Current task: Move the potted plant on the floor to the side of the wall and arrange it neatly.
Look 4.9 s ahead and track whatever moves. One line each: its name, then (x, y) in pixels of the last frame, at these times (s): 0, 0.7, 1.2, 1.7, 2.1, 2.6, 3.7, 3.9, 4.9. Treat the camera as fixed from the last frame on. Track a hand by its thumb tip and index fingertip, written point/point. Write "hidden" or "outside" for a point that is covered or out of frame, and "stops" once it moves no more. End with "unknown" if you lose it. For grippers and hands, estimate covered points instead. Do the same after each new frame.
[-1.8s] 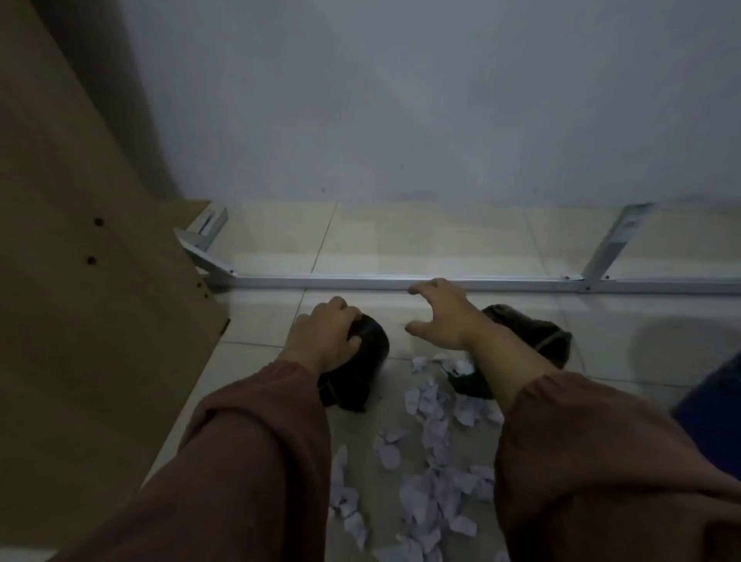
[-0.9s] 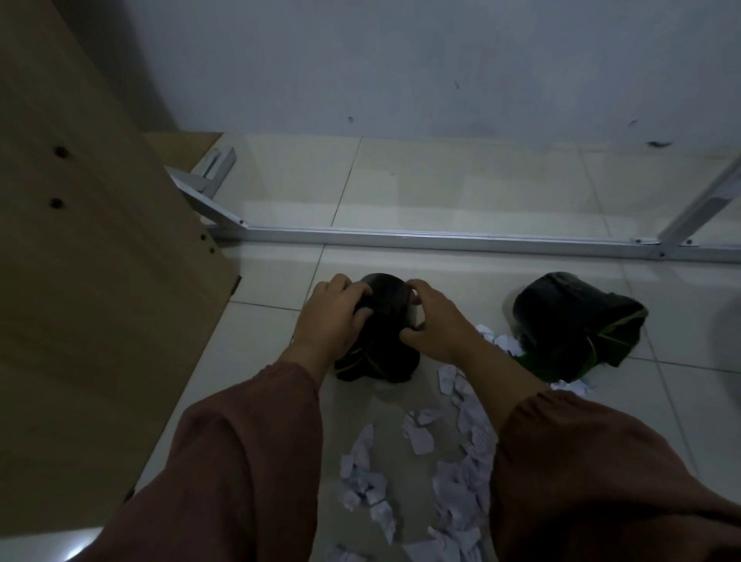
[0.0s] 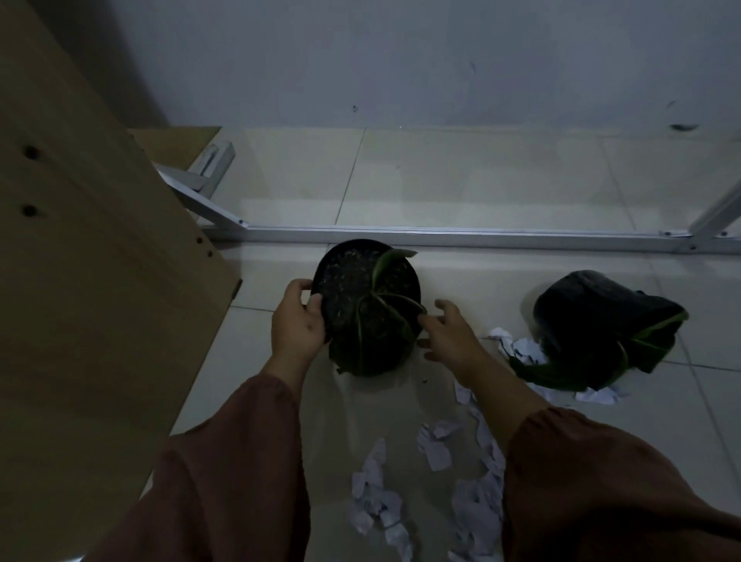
leafy plant in black pot: (367, 301) (328, 289) stops
leafy plant in black pot: (602, 328) (602, 328) (602, 328) (602, 328) (581, 333) (591, 330) (465, 270) (446, 270) (443, 273)
left hand: (316, 291)/(319, 287) (288, 312)/(286, 309) (292, 298)/(270, 298) (465, 299)/(461, 270) (572, 342)/(550, 310) (589, 323)/(572, 311) (442, 291)/(427, 288) (424, 292)/(407, 292) (482, 372)/(472, 380)
right hand: (418, 313)/(430, 299) (373, 317)/(363, 295) (380, 309)/(388, 284) (490, 298)/(488, 272) (616, 303)/(605, 282) (623, 291)/(615, 281) (516, 298)/(503, 293) (496, 296)/(485, 288) (557, 350)/(572, 327)

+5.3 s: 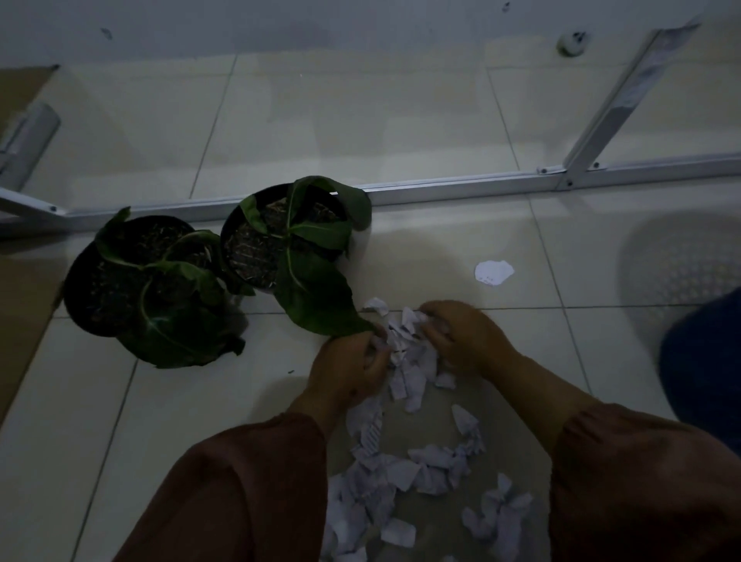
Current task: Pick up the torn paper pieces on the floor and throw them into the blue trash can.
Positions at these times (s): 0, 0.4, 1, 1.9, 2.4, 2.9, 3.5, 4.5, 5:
bunch of torn paper pieces: (405, 353) (422, 359) (394, 400) (394, 402) (393, 388) (409, 365) (500, 298) outside hidden
left hand: (388, 343)/(383, 333) (417, 345)/(396, 303) (363, 395)/(338, 361) (407, 440)/(362, 374) (402, 410)/(384, 366) (416, 393)/(400, 352) (527, 354)/(529, 288) outside outside
right hand: (420, 323)/(421, 307) (449, 304)/(460, 288) (423, 371)/(436, 318) (392, 448)/(401, 368) (390, 398)/(387, 362) (409, 375)/(402, 341) (533, 328)/(504, 298) outside outside

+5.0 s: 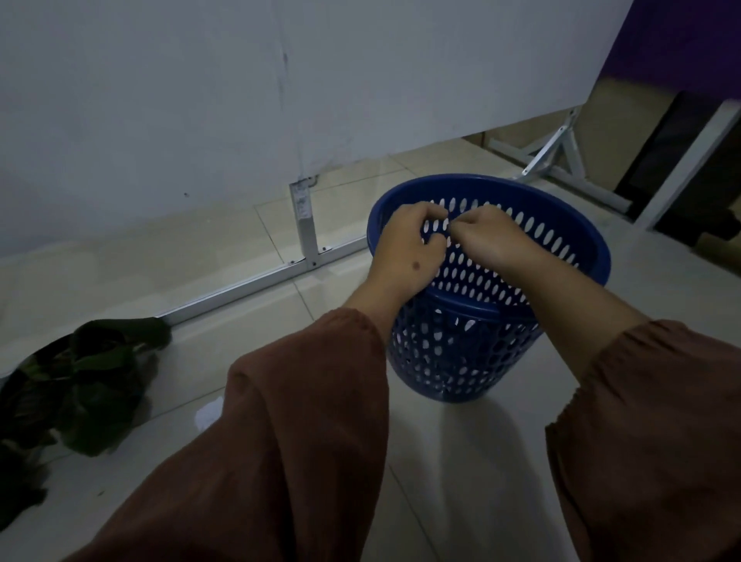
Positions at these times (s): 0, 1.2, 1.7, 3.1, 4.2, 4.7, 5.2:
bunch of torn paper pieces: hidden outside outside (297, 277) hidden hidden hidden
left hand: (435, 232)/(446, 209) outside outside/(182, 547) (314, 259)/(321, 242) (310, 296)/(320, 279) (145, 453)/(142, 427) outside
right hand: (449, 227)/(437, 237) outside/(260, 497) outside/(205, 525) (331, 271)/(314, 248) (350, 257)/(338, 248) (205, 427)/(201, 391) (172, 503)/(170, 459)

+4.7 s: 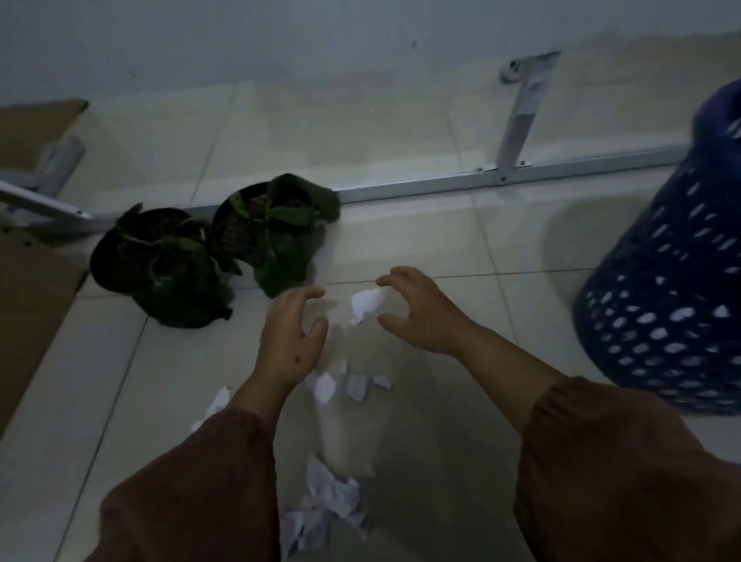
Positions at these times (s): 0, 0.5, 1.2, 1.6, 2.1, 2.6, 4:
bunch of torn paper pieces: (215, 408) (226, 426) (282, 449) (302, 437) (308, 418) (310, 410) outside
left hand: (322, 317)/(323, 292) (259, 413)/(239, 391) (279, 473)/(240, 449) (309, 487)/(260, 436) (338, 464)/(268, 383) (323, 423)/(289, 375) outside
right hand: (378, 316)/(377, 278) (324, 367)/(326, 328) (289, 514)/(279, 425) (334, 468)/(325, 399) (311, 457)/(315, 368) (303, 396)/(294, 378) outside

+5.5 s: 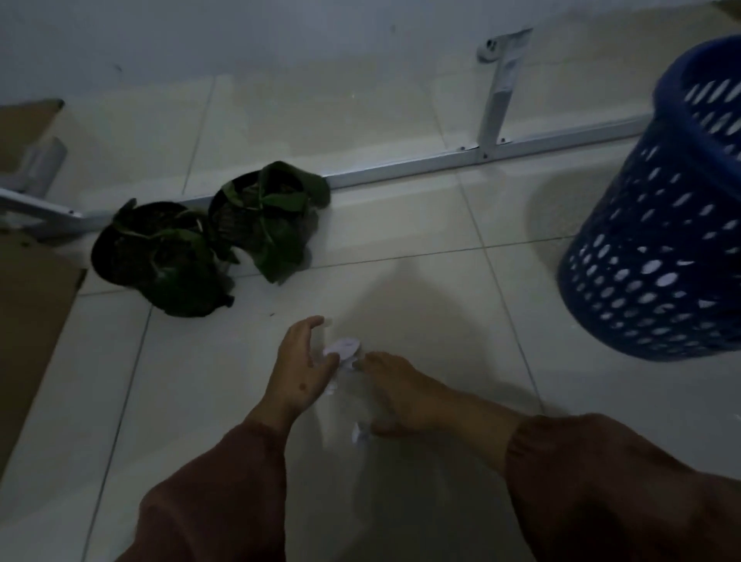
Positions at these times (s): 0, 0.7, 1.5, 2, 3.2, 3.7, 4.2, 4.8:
small bunch of paper scraps: (344, 353) (339, 379) (352, 376) (402, 298) hidden hidden hidden hidden
tiny white paper scrap: hidden hidden hidden (380, 432) (380, 432) (380, 432) (363, 429) (370, 366)
left hand: (336, 348)/(322, 314) (328, 375)/(310, 338) (316, 360)/(309, 335) (370, 293)/(375, 268) (697, 181)/(717, 148) (391, 303)/(393, 279) (352, 422)/(347, 398) (378, 389)/(374, 353)
right hand: (363, 426)/(353, 359) (314, 399)/(319, 336) (330, 371)/(327, 369) (382, 300)/(381, 298) outside (439, 301)/(434, 277) (375, 438)/(374, 434) (381, 361)/(367, 360)

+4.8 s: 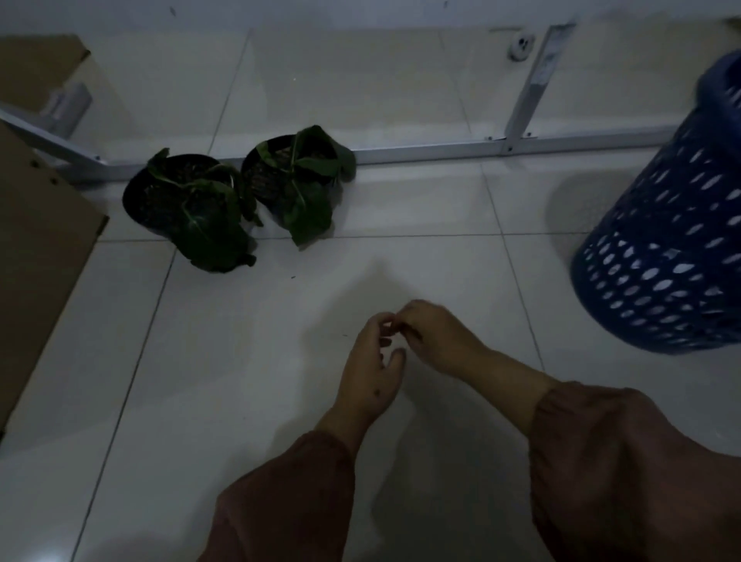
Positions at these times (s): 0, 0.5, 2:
tiny white paper scrap: (395, 327) (640, 138) hidden
blue perforated trash can: (671, 232) (671, 232) (614, 112)
left hand: (401, 348)/(400, 315) (657, 189)/(653, 107) (569, 114)/(564, 92)
right hand: (406, 323)/(390, 322) (653, 130)/(622, 131) (584, 89)/(573, 114)

